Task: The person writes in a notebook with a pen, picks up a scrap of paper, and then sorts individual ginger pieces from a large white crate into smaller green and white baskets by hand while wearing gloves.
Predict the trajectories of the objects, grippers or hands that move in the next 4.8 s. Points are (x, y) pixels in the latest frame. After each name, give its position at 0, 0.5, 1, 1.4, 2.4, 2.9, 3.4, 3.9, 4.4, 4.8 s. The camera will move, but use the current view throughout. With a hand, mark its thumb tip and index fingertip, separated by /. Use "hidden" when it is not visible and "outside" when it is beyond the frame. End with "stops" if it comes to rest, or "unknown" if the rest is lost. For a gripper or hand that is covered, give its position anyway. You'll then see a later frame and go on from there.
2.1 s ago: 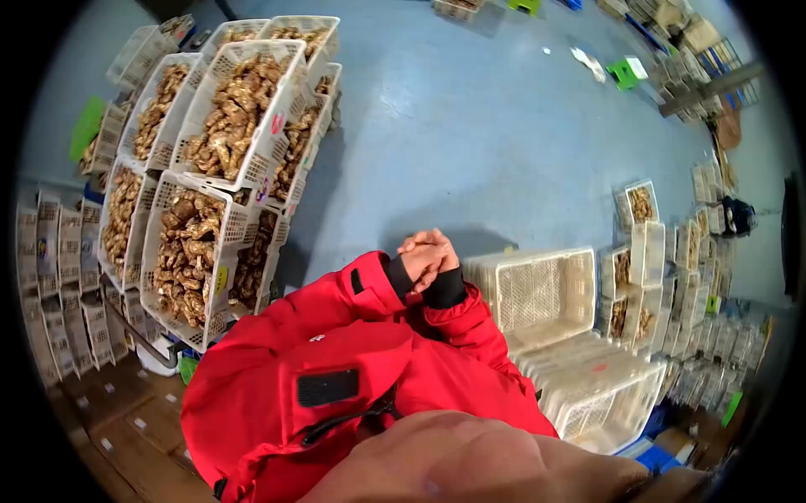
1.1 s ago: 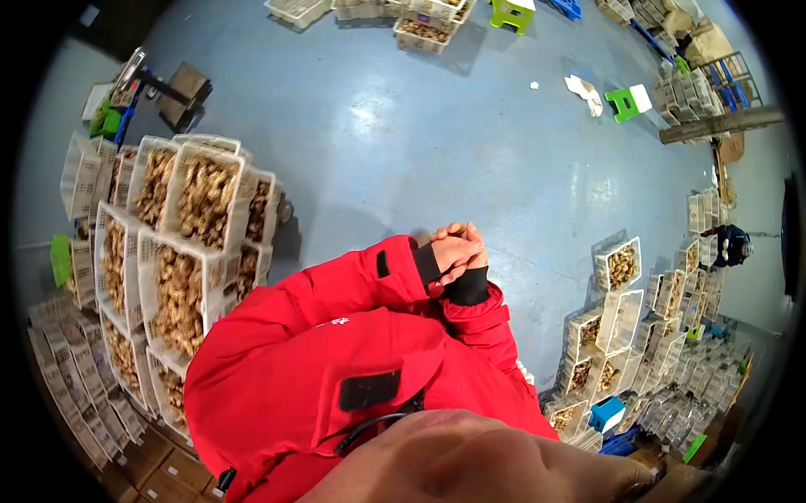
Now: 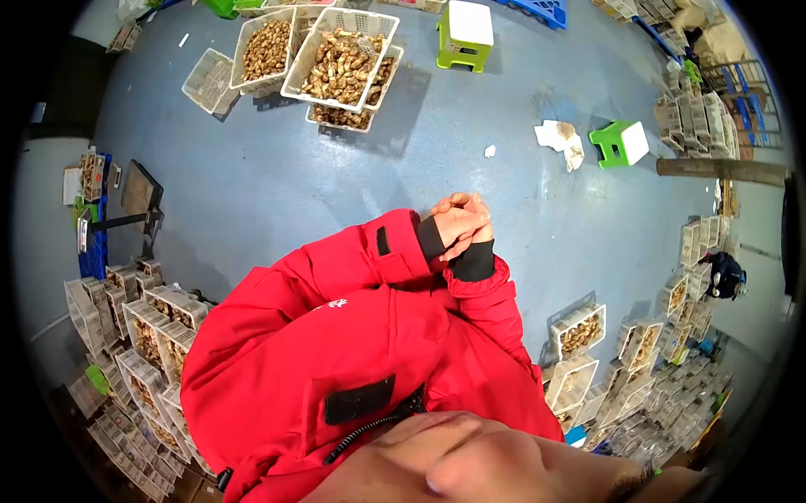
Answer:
green stool with white seat: (466, 34) (466, 34) (466, 34) (466, 34) (466, 34) (466, 34) (466, 34) (466, 34) (470, 24) (473, 17)
left hand: (478, 214)/(467, 243) (516, 41)/(530, 56) outside outside outside outside outside outside outside outside
right hand: (482, 195)/(455, 202) (498, 32)/(482, 42) outside outside outside outside outside outside outside outside

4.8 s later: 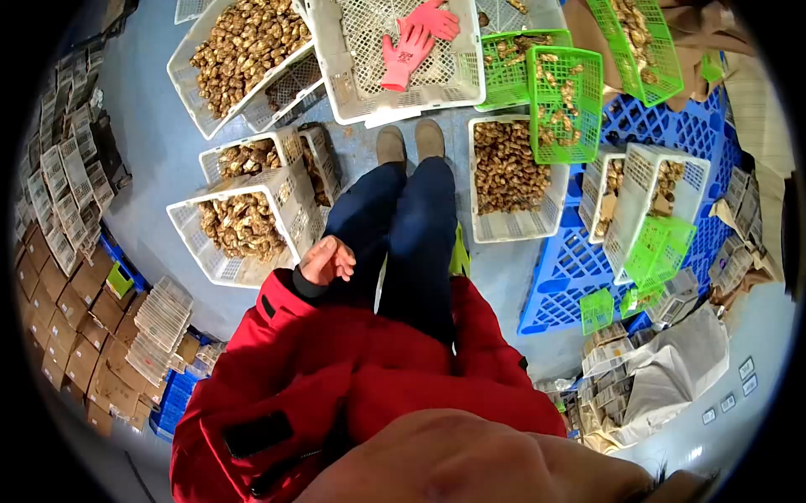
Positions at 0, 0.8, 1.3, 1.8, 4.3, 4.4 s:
pink work glove: (431, 21) (431, 21) (431, 21) (431, 21) (403, 41) (402, 33)
left hand: (328, 238)/(342, 255) (368, 197)/(388, 207) (354, 245)/(368, 243) (313, 158)/(324, 155) (390, 144)/(389, 140) (388, 141)/(387, 139)
right hand: (435, 248)/(432, 246) (443, 213)/(441, 214) (467, 151)/(467, 144) (382, 41)/(408, 26) (386, 22)/(390, 14) (393, 36)/(403, 25)

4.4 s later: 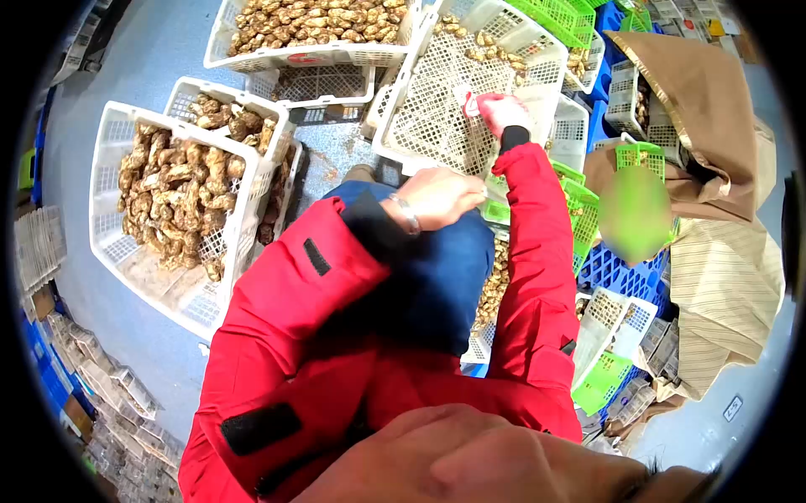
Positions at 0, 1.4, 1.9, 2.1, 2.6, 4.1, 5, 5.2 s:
pink work glove: (480, 106) (443, 74) (465, 81) (448, 76) (469, 81) (465, 125) (479, 98) (468, 109)
left hand: (479, 194)/(471, 192) (444, 101)/(452, 95) (459, 108)/(464, 113) (431, 85)/(442, 73) (427, 82)/(438, 77) (442, 105)/(443, 95) (487, 58)/(518, 81) (476, 65)/(498, 66)
right hand: (485, 101)/(492, 98) (460, 91)/(450, 99) (464, 94)/(459, 104) (462, 110)/(456, 118) (497, 88)/(488, 99) (475, 116)/(466, 118) (443, 156)/(435, 160) (431, 183)/(426, 192)

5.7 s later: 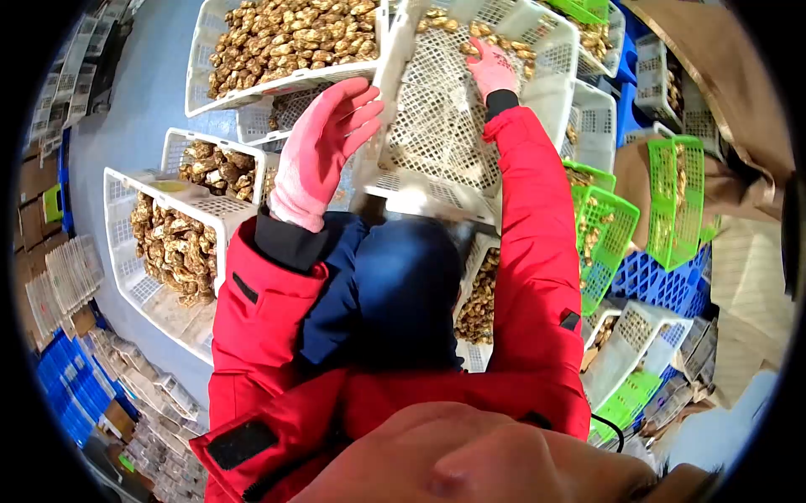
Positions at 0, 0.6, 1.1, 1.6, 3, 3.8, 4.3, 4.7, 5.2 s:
small ginger piece: (471, 49) (469, 50) (456, 85) (456, 86) (379, 109) hidden hidden hidden hidden
small ginger piece: hidden hidden hidden hidden hidden (485, 45) (484, 29) (465, 35) hidden
left hand: (332, 96)/(363, 84) (401, 101)/(422, 104) (408, 116)/(425, 118) (404, 119)/(423, 119) (354, 92)/(394, 92) (309, 95)/(343, 87) (349, 83)/(379, 89) (359, 86)/(386, 93) (359, 86)/(383, 94)
right hand: (470, 61)/(472, 41) (491, 50)/(480, 30) (448, 93)/(444, 71) (452, 97)/(448, 74) (386, 125)/(383, 85) (474, 45)/(483, 40) (488, 37)/(490, 26) (480, 26)/(476, 15) (492, 43)/(505, 36)

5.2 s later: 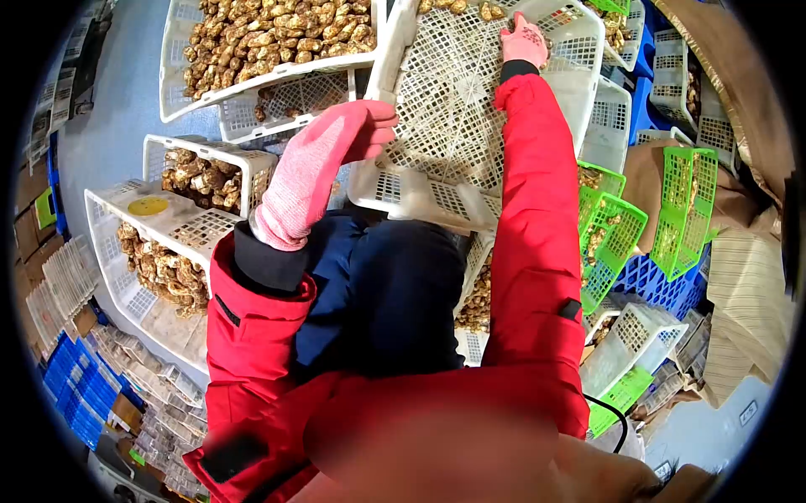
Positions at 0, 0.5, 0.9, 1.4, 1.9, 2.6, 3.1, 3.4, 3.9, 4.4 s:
small ginger piece: (511, 25) (498, 16) (501, 25) (413, 67) (417, 64) (336, 15) hidden hidden hidden hidden
small ginger piece: hidden hidden hidden hidden hidden hidden hidden outside (260, 26) (263, 114)
left hand: (351, 108)/(383, 111) (366, 118)/(395, 119) (360, 137)/(393, 136) (350, 135)/(386, 136) (321, 109)/(359, 102) (345, 117)/(382, 114) (320, 107)/(357, 101) (316, 103)/(355, 97) (271, 103)/(309, 87) (224, 116)/(265, 86)
right hand: (505, 29)/(520, 21) (517, 26)/(505, 15) (510, 25)/(500, 7) (427, 59)/(409, 37) (435, 49)/(421, 31) (360, 23)/outside outside outside (282, 27)/(281, 15) (299, 116)/(290, 98)

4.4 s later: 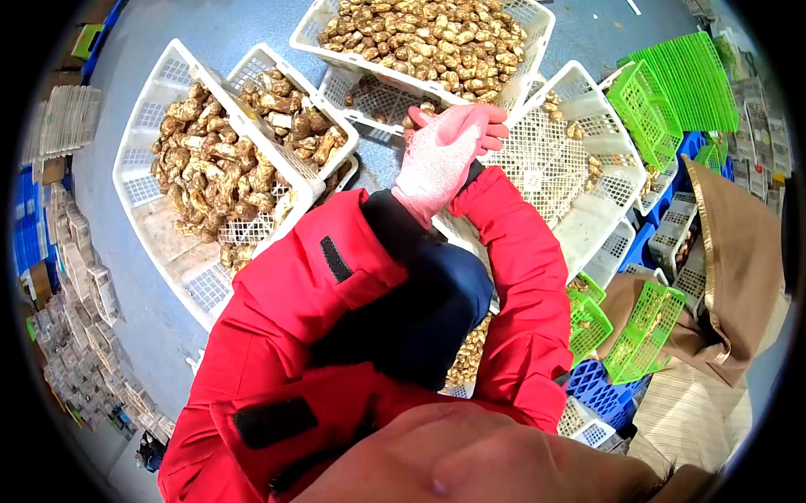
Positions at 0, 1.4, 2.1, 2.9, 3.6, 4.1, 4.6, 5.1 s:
small ginger piece: (423, 113) (562, 139) (543, 146) (597, 123) hidden hidden hidden hidden
small ginger piece: hidden hidden hidden hidden (501, 53) (525, 73) (479, 117) hidden
left hand: (483, 114)/(501, 116) (515, 147)/(521, 154) (514, 152)/(519, 156) (514, 152)/(520, 160) (509, 141)/(515, 149) (510, 146)/(518, 154) (506, 153)/(515, 163) (506, 153)/(515, 162)
right hand: (427, 130)/(431, 113) (563, 142)/(566, 126) (513, 142)/(517, 132) (568, 118)/(572, 103) (503, 48)/(509, 50) (533, 76)/(527, 58) (497, 121)/(484, 107) (489, 110)/(482, 94)

